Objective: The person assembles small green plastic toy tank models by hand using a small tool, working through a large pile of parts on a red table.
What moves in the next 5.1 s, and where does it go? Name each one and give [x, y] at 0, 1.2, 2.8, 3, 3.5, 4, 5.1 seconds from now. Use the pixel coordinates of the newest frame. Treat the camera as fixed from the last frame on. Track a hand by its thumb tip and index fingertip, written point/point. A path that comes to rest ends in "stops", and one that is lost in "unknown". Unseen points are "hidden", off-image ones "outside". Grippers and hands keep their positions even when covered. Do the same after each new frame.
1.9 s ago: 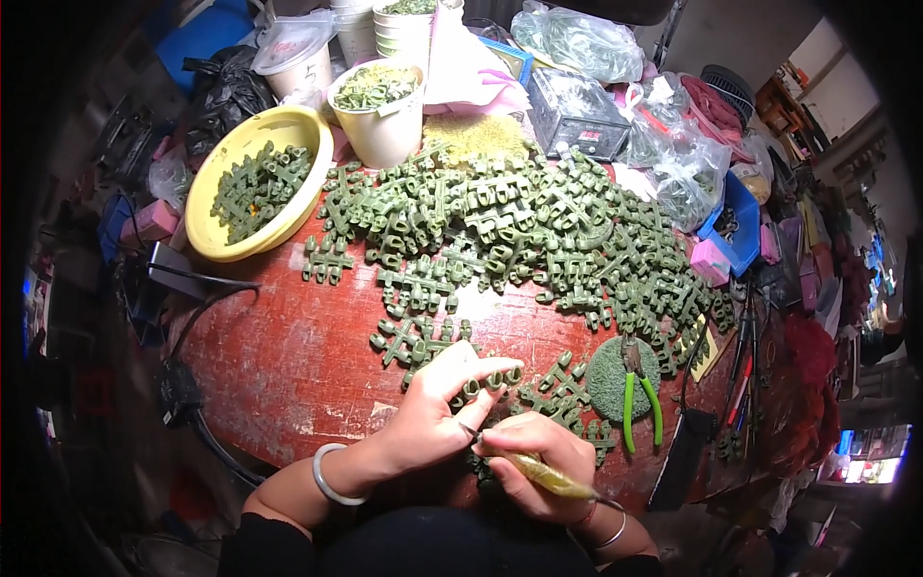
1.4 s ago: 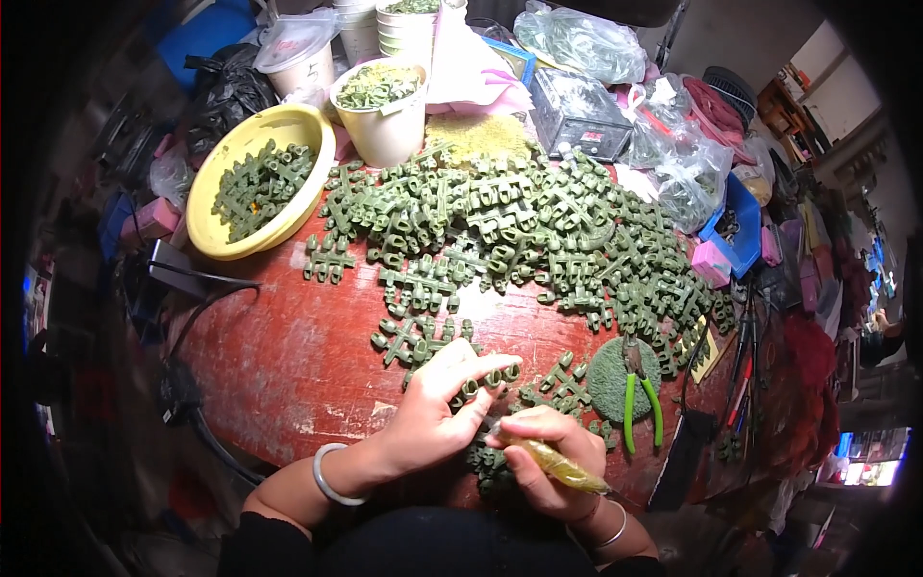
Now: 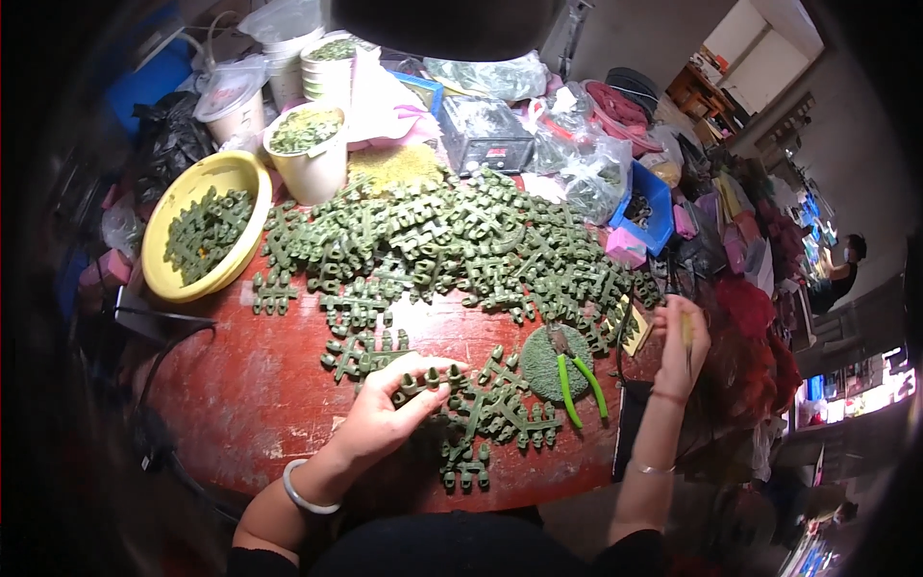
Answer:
yellow-handled craft knife: [687, 335] [622, 425] [598, 460] [596, 462] [594, 461] [594, 462] hidden
black soldering iron: [674, 293] [591, 382] [539, 407] [539, 409] [538, 408] [538, 409] hidden
bunch of green plastic parts: [430, 382] [440, 385] [437, 412] [437, 412] [436, 414] [436, 414] hidden
right hand: [675, 303]/[668, 300] [610, 399]/[619, 384] [565, 432]/[578, 411] stops

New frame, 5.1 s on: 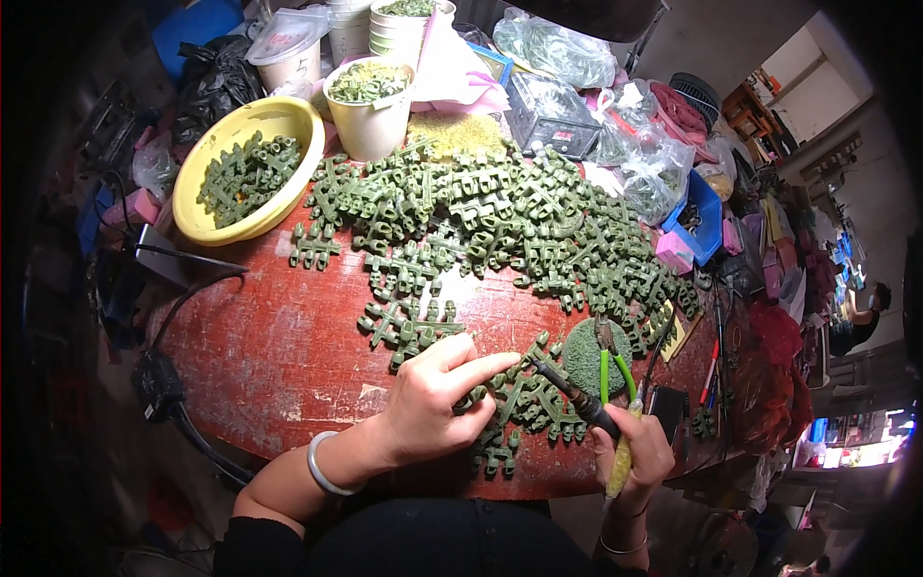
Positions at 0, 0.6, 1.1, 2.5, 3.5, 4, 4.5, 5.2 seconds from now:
yellow-handled craft knife: hidden [622, 462] [621, 462] [711, 326] [728, 378] [742, 407] [730, 448] [717, 427]
black soldering iron: hidden [580, 401] [579, 402] [713, 301] [717, 343] [722, 375] [716, 415] [722, 392]
bunch of green plastic parts: hidden [473, 394] [473, 394] [468, 364] stops

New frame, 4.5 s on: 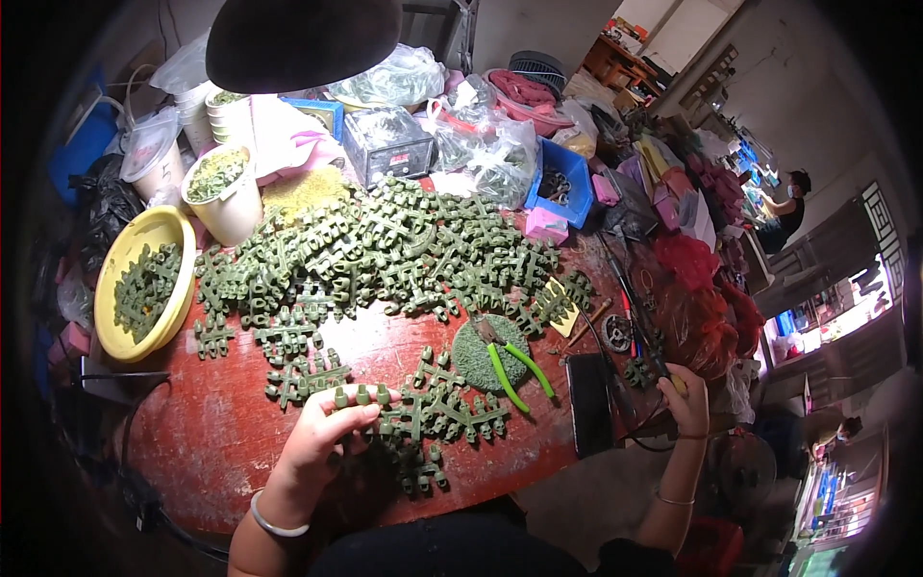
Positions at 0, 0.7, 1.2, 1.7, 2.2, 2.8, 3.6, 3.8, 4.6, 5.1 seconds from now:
yellow-handled craft knife: [678, 384] [653, 371] [610, 378] [558, 297] [552, 260] [484, 383] [472, 406] [462, 417] [480, 387] [473, 383]
black soldering iron: [656, 358] [651, 336] [613, 339] hidden hidden [594, 351] stops
left hand: [372, 413]/[389, 399] [372, 411]/[389, 400] [370, 408]/[386, 395] [370, 405]/[386, 392] [366, 407]/[383, 394] [367, 390]/[380, 371] [376, 403]/[382, 377] [373, 402]/[380, 376] [382, 414]/[393, 382] [386, 415]/[396, 385]
right hand: [662, 378]/[664, 366] [652, 357]/[660, 339] [617, 362]/[628, 340] [566, 277]/[571, 267] [553, 244]/[560, 234] [457, 374]/[447, 366] [422, 406]/[420, 392] [414, 417]/[411, 399] [437, 393]/[433, 376] [436, 390]/[427, 375]

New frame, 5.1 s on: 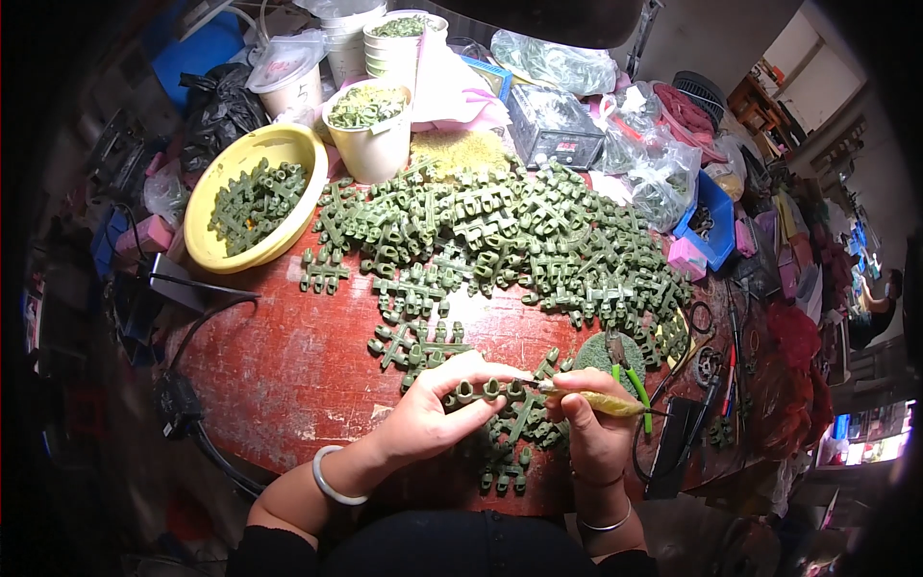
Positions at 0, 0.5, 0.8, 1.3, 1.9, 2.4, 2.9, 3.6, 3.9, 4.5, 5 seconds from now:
yellow-handled craft knife: [603, 402] [601, 401] [600, 398] [601, 401] [603, 411] [584, 421] [594, 414] [595, 412] [597, 413] stops
bunch of green plastic parts: [485, 392] [485, 391] [483, 391] [484, 388] [478, 385] [483, 395] [479, 398] [487, 390] [487, 387] [486, 380] [481, 371]
left hand: [498, 407]/[520, 380] [500, 406]/[524, 380] [501, 405]/[522, 380] [501, 404]/[522, 377] [485, 395]/[511, 367] [480, 402]/[499, 359] [484, 405]/[513, 369] [500, 406]/[520, 379] [502, 405]/[521, 377] [498, 396]/[518, 368] [475, 373]/[506, 358]
right hand: [565, 399]/[558, 381] [565, 400]/[554, 384] [567, 397]/[555, 384] [557, 398]/[556, 380] [552, 399]/[557, 382] [529, 410]/[540, 393] [542, 409]/[550, 387] [545, 413]/[550, 395] [542, 409]/[552, 388] [543, 402]/[555, 384] [554, 411]/[550, 391]

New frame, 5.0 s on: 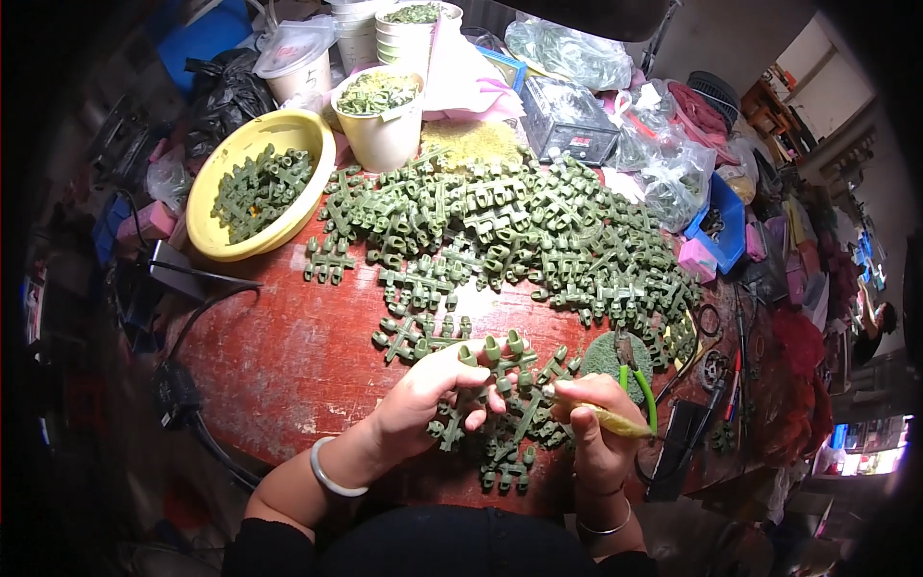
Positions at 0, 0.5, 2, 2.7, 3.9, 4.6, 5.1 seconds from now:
yellow-handled craft knife: [609, 420] [580, 430] [549, 403] [599, 397] [599, 439] [603, 438] [603, 425]
bunch of green plastic parts: [487, 368] [498, 369] [443, 404] [482, 379] stops
green plastic part: [525, 414] hidden [507, 398] [517, 383] hidden hidden hidden
left hand: [482, 370]/[513, 355] [483, 385]/[514, 355] [472, 361]/[486, 356] [507, 402]/[513, 372] [494, 382]/[496, 351] [497, 389]/[498, 355] [487, 373]/[494, 349]
right hand: [562, 412]/[557, 391] [539, 419]/[536, 392] [523, 396]/[543, 377] [567, 388]/[572, 351] [542, 414]/[553, 393] [549, 402]/[556, 386] [543, 409]/[559, 386]

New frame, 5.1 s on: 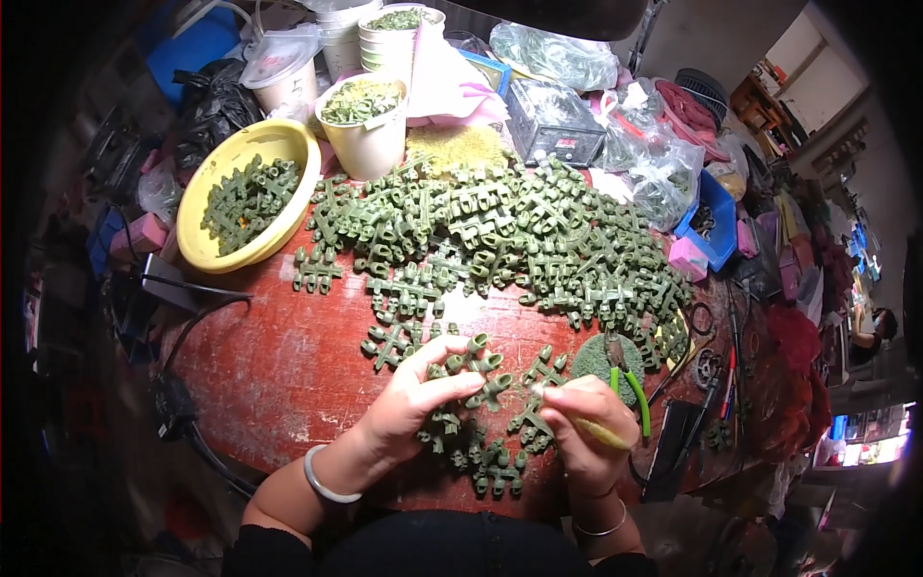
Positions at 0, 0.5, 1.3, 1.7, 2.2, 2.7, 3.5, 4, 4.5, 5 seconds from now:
yellow-handled craft knife: [593, 430] [555, 427] [538, 443] [564, 438] [577, 430] [552, 467] [552, 417] [580, 420] [582, 403] [602, 399]
bunch of green plastic parts: [467, 381] [467, 382] [473, 381] [490, 409] [512, 442] [486, 406] [474, 388] [493, 411] [502, 399] [481, 398]
left hand: [476, 380]/[483, 355] [480, 381]/[485, 356] [489, 395]/[486, 363] [495, 417]/[497, 385] [492, 432]/[520, 419] [496, 417]/[501, 407] [486, 404]/[483, 380] [500, 429]/[497, 409] [506, 418]/[509, 385] [497, 420]/[502, 372]
right hand: [533, 415]/[548, 392] [514, 413]/[525, 399] [516, 415]/[525, 402] [519, 424]/[527, 415] [527, 434]/[530, 427] [525, 433]/[533, 426] [534, 403]/[538, 388] [540, 393]/[533, 378] [551, 379]/[543, 376] [607, 390]/[566, 363]

